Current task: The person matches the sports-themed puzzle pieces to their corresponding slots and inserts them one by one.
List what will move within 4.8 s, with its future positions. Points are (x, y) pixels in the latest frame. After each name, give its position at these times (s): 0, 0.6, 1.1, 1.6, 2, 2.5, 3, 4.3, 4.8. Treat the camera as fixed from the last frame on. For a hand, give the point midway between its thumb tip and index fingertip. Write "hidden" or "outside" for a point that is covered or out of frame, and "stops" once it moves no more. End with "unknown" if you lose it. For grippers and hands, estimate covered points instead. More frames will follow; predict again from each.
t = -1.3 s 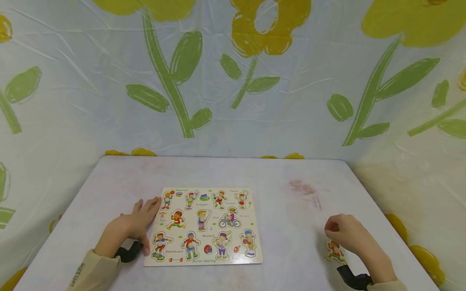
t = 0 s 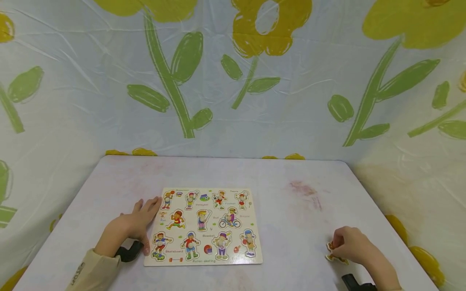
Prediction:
wooden running figure puzzle piece: (335, 253) (325, 242) (311, 232) (292, 221) (278, 215) (256, 208) (236, 204) (184, 207) (176, 214)
right hand: (341, 251) (331, 241) (316, 230) (299, 220) (284, 214) (264, 207) (243, 202) (189, 206) (184, 214)

